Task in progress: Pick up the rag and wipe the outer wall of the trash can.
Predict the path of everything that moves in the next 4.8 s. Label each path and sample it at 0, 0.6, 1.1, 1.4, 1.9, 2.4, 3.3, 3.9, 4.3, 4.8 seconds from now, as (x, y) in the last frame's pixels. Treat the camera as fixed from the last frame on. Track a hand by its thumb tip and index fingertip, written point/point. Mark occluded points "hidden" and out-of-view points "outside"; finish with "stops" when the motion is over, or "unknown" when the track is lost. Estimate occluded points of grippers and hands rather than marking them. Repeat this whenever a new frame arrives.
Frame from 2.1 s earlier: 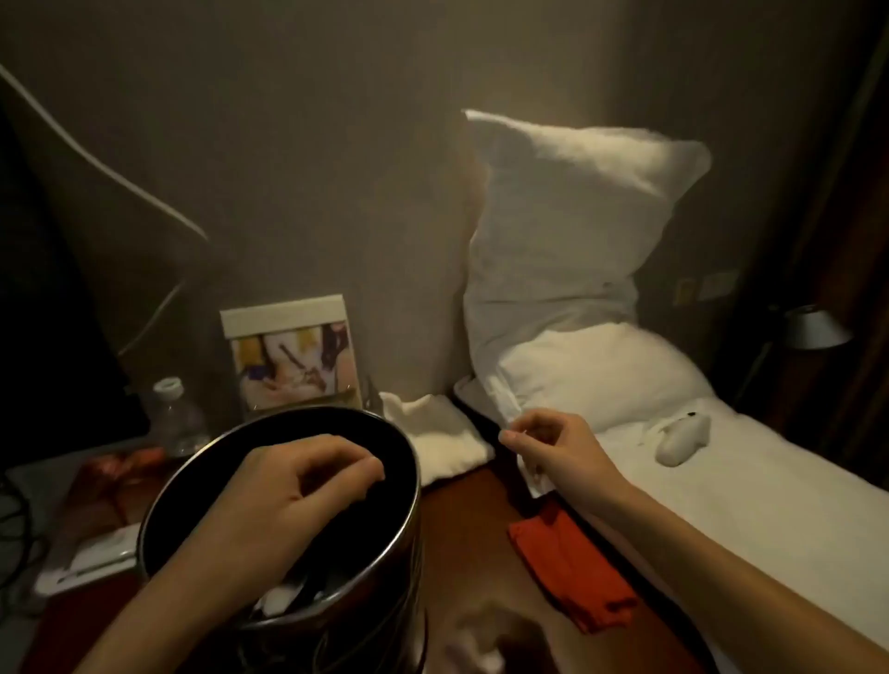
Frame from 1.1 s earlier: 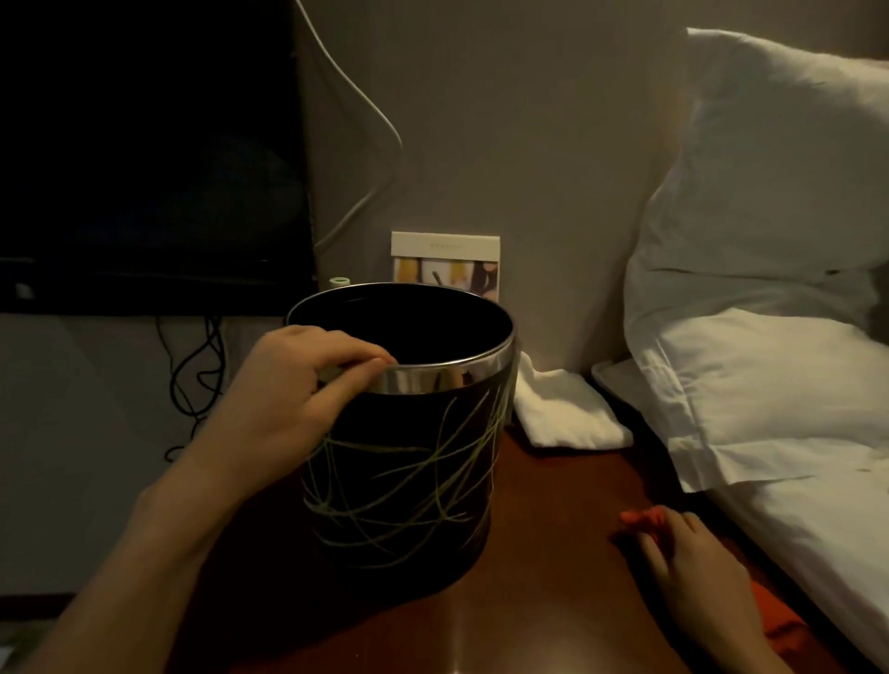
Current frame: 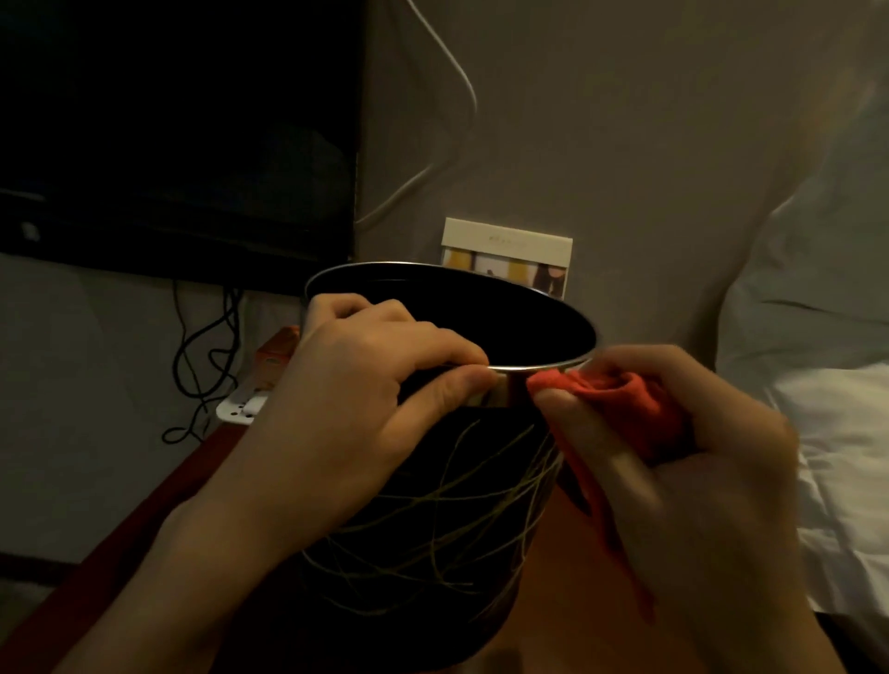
red rag: hidden hidden (484, 501) hidden (509, 510) hidden (478, 526) hidden hidden (521, 525)
black patterned trash can with silver rim: (438, 479) (440, 483) (433, 477) (433, 474) (435, 473) (431, 469) (426, 471) (429, 473) (452, 495) (435, 474)
left hand: (489, 368)/(501, 366) (496, 376)/(500, 370) (497, 373)/(499, 366) (484, 370)/(498, 364) (486, 372)/(509, 353) (482, 370)/(502, 352) (482, 369)/(499, 353) (490, 371)/(498, 355) (519, 379)/(525, 355) (480, 382)/(496, 354)
right hand: (550, 399)/(567, 371) (506, 430)/(518, 404) (491, 439)/(506, 410) (576, 390)/(598, 381) (487, 446)/(491, 420) (519, 425)/(532, 398) (489, 454)/(499, 428) (510, 439)/(525, 407) (508, 438)/(521, 400) (489, 440)/(504, 413)

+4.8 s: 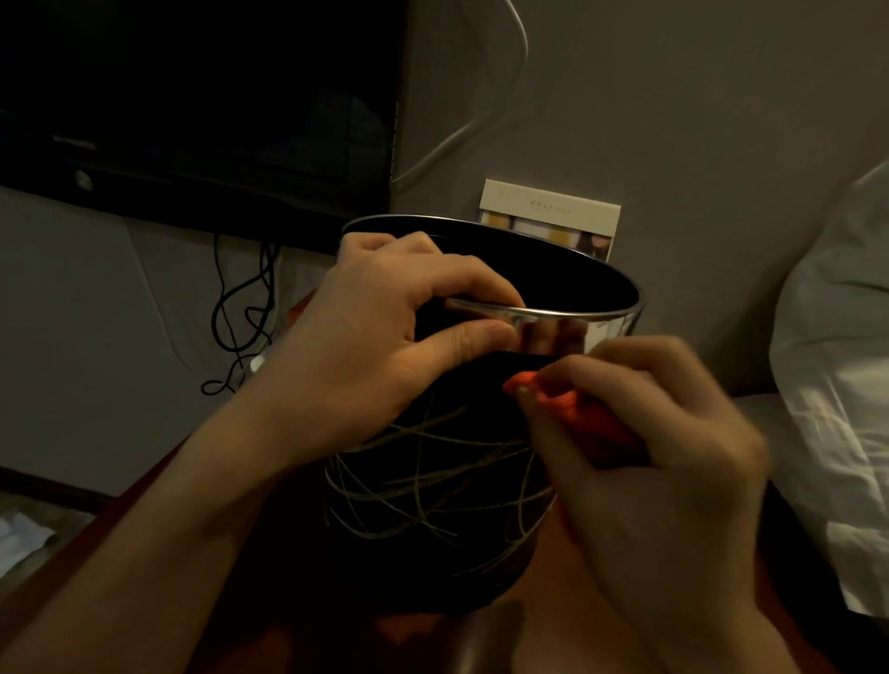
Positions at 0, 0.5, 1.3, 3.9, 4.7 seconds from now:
red rag: (588, 420) (577, 425) (588, 420) (639, 402) (615, 408)
left hand: (517, 331)/(537, 303) (517, 331)/(533, 304) (510, 328)/(530, 303) (507, 318)/(522, 289) (503, 318)/(515, 291)
right hand: (522, 397)/(539, 372) (521, 400)/(543, 374) (533, 399)/(549, 373) (558, 375)/(576, 352) (550, 388)/(576, 359)

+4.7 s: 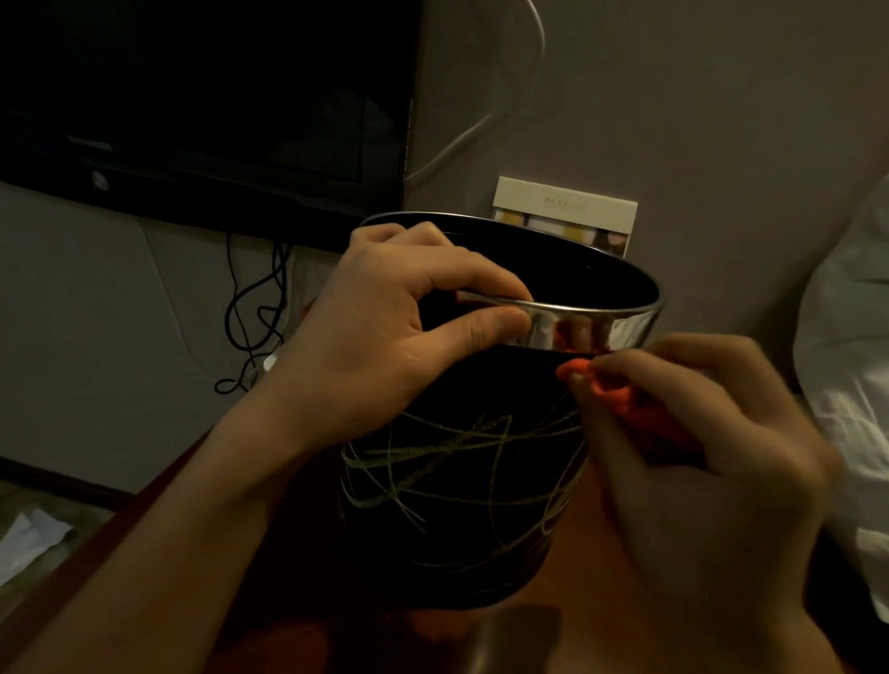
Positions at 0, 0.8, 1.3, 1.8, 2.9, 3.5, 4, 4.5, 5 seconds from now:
red rag: (642, 411) (704, 393) (682, 400) (618, 415) (641, 415) (630, 418) (722, 395) (652, 415) (558, 450)
left hand: (528, 318)/(540, 290) (543, 322)/(540, 300) (537, 319)/(536, 304) (541, 319)/(540, 303) (536, 318)/(532, 300) (575, 322)/(564, 310) (559, 326)/(560, 303) (551, 322)/(566, 293) (557, 324)/(567, 298)
right hand: (574, 390)/(600, 360) (628, 359)/(645, 337) (599, 371)/(617, 348) (566, 379)/(585, 356) (568, 385)/(586, 365) (575, 380)/(593, 360) (646, 344)/(670, 331) (575, 383)/(593, 361) (525, 411)/(541, 389)

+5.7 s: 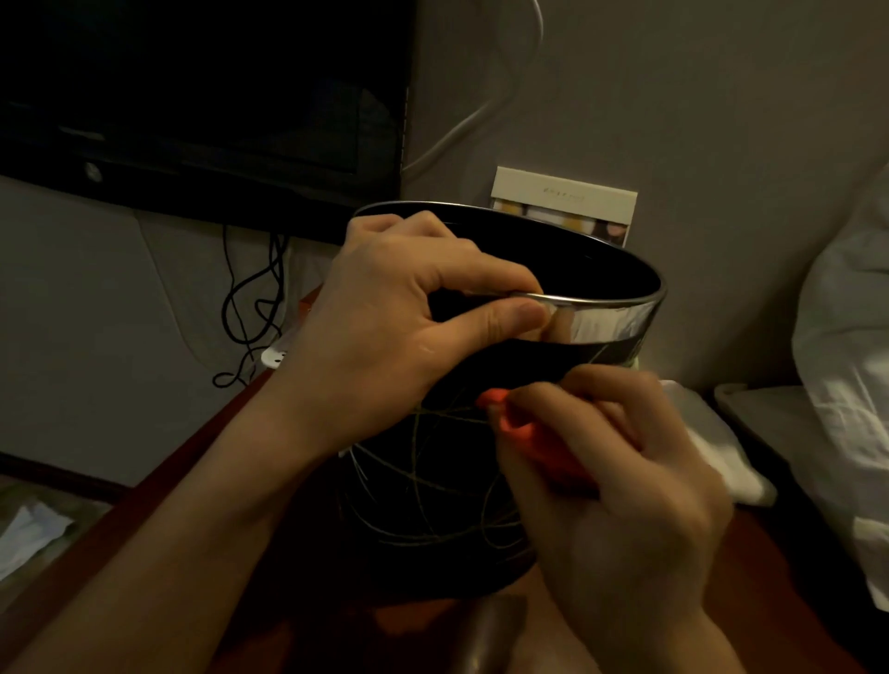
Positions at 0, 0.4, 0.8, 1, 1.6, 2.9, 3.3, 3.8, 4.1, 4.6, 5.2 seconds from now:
red rag: (545, 445) (614, 421) hidden hidden hidden (571, 433) (619, 416) (744, 375) (611, 423) (601, 419) (666, 402)
black patterned trash can with silver rim: (467, 413) (474, 408) hidden hidden hidden (477, 408) stops
right hand: (520, 407)/(531, 388) (548, 387)/(563, 374) unknown

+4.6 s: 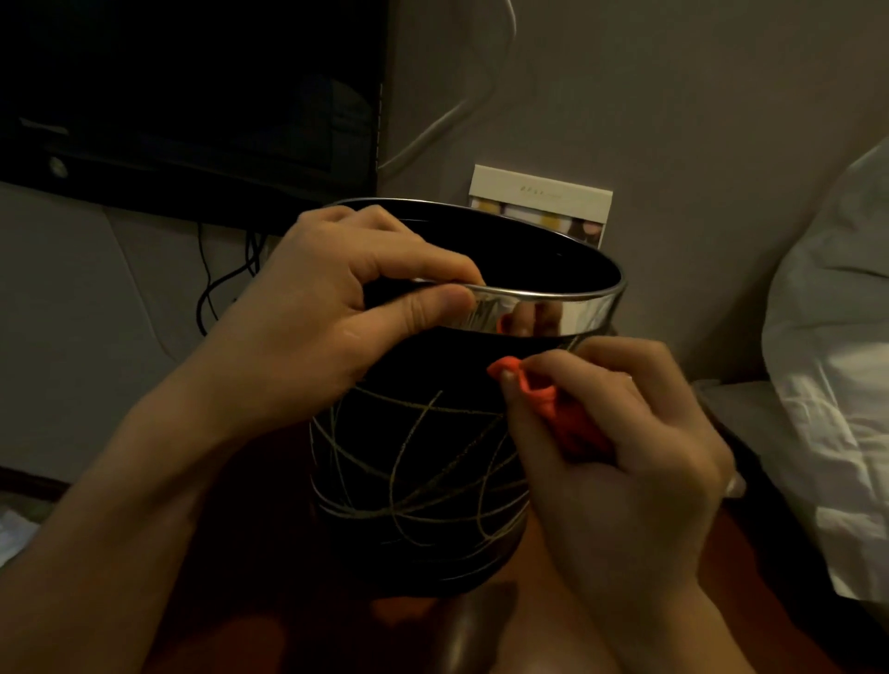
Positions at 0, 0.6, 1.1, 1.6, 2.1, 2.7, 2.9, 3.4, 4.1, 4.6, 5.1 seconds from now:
red rag: (563, 414) (625, 396) (572, 413) (616, 410) (554, 433) (647, 393) (644, 391) (654, 389) (528, 446) (547, 436) (497, 459)
black patterned trash can with silver rim: (443, 404) (439, 404) (437, 405) (436, 404) (435, 404) (435, 397) (428, 398) (424, 399) (435, 409) (427, 407) (420, 405)
left hand: (476, 300)/(504, 277) (465, 312)/(491, 278) (462, 308)/(488, 279) (461, 307)/(488, 277) (492, 303)/(506, 279) (478, 302)/(494, 272) (442, 294)/(467, 266) (466, 309)/(489, 277) (478, 306)/(497, 276) (482, 298)/(502, 272) (479, 299)/(502, 271)
right hand: (523, 374)/(539, 358) (568, 352)/(583, 342) (530, 369)/(547, 356) (559, 377)/(572, 368) (521, 387)/(537, 371) (602, 343)/(613, 332) (595, 343)/(606, 333) (603, 342)/(618, 331) (495, 402)/(514, 385) (500, 400)/(517, 385) (467, 420)/(483, 399)

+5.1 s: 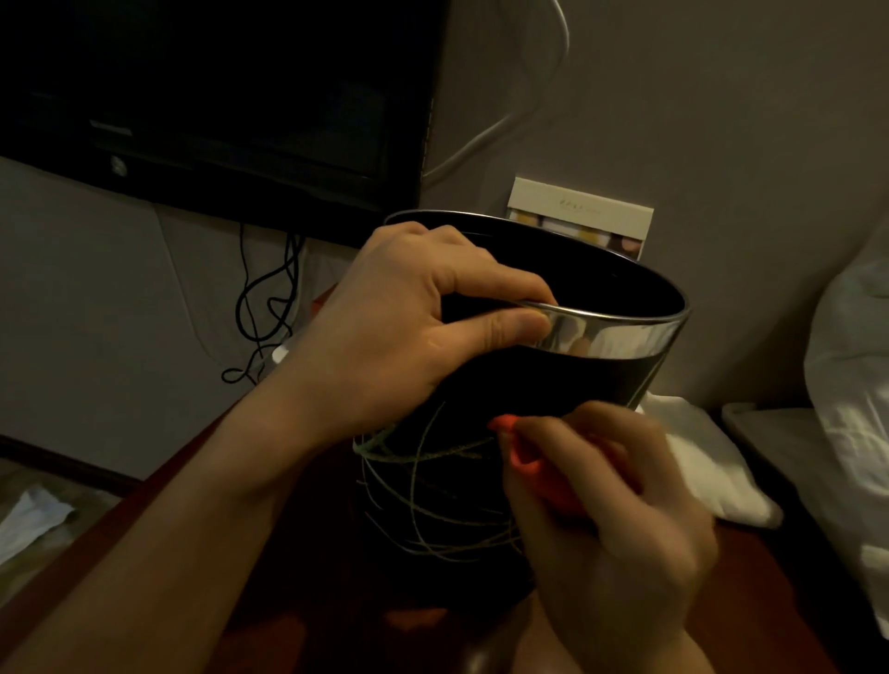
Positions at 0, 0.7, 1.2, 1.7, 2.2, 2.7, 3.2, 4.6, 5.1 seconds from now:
red rag: (549, 475) (666, 435) (633, 447) (649, 439) (665, 431) (681, 424) (615, 455) (638, 442) (584, 460)
black patterned trash can with silver rim: (483, 418) (503, 426) (493, 422) (496, 422) (498, 422) (500, 422) (499, 421) (499, 421) (483, 415)
left hand: (548, 316)/(571, 291) (574, 334)/(592, 306) (545, 323)/(582, 287) unknown
right hand: (520, 435)/(533, 413) (613, 389)/(637, 369) (583, 401)/(600, 384) unknown

